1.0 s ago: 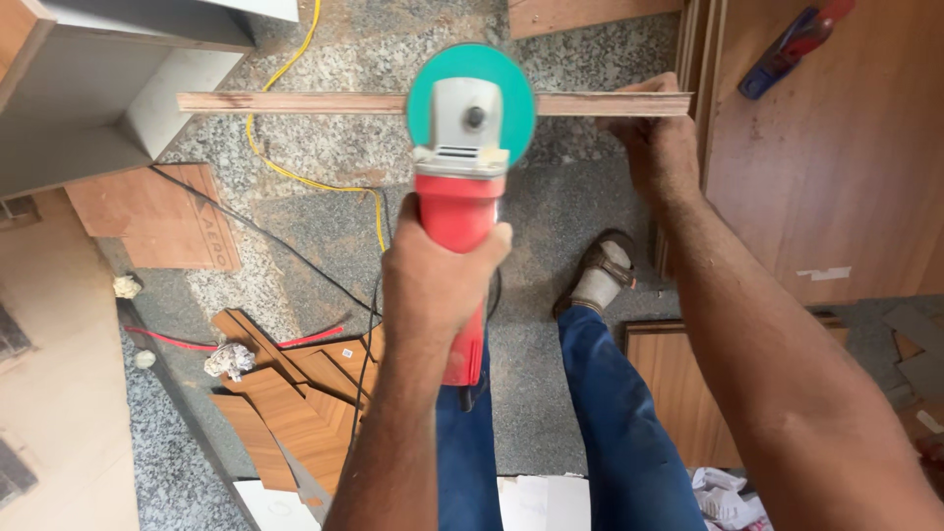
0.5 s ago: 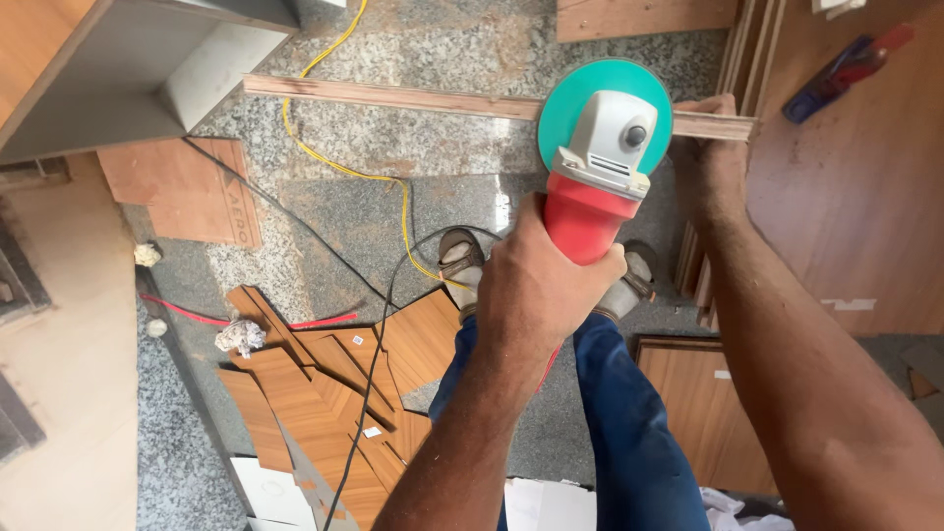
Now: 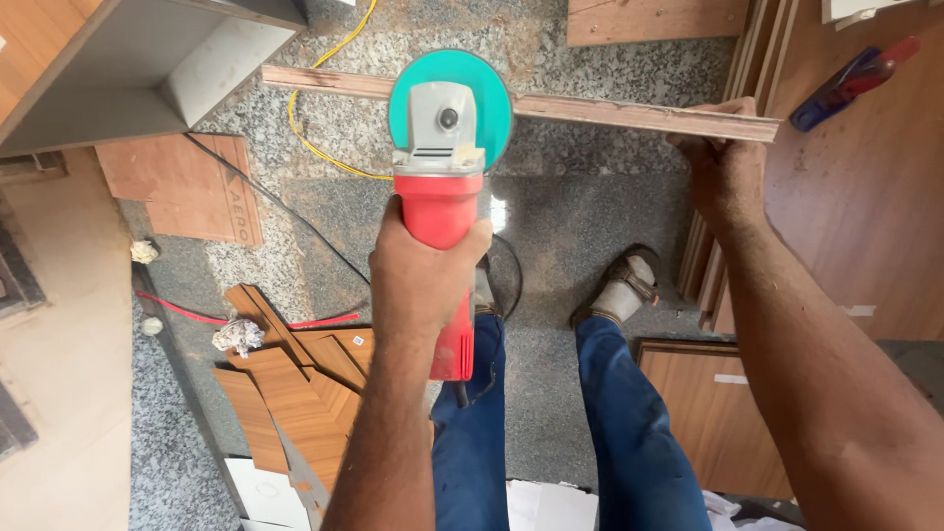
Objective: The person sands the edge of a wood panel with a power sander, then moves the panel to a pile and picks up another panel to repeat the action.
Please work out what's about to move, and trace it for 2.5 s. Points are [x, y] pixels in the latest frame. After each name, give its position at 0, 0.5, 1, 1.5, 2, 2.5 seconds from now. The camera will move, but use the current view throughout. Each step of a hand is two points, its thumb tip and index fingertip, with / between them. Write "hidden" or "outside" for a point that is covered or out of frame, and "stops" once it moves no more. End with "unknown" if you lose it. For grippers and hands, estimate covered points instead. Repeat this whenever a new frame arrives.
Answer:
red power sander with green disc: [441, 199] [511, 216] [461, 213] [514, 216] [515, 218] [413, 207]
plywood panel: [521, 105] [541, 105] [542, 103] [549, 114] [546, 114] [562, 113]
left hand: [487, 229]/[443, 194] [545, 251]/[493, 214] [503, 240]/[455, 206] [547, 247]/[498, 209] [543, 252]/[494, 213] [455, 234]/[408, 202]
right hand: [675, 130]/[697, 116] [721, 122]/[728, 125] [688, 133]/[711, 123] [734, 113]/[730, 127] [697, 137]/[713, 129] [715, 136]/[738, 128]

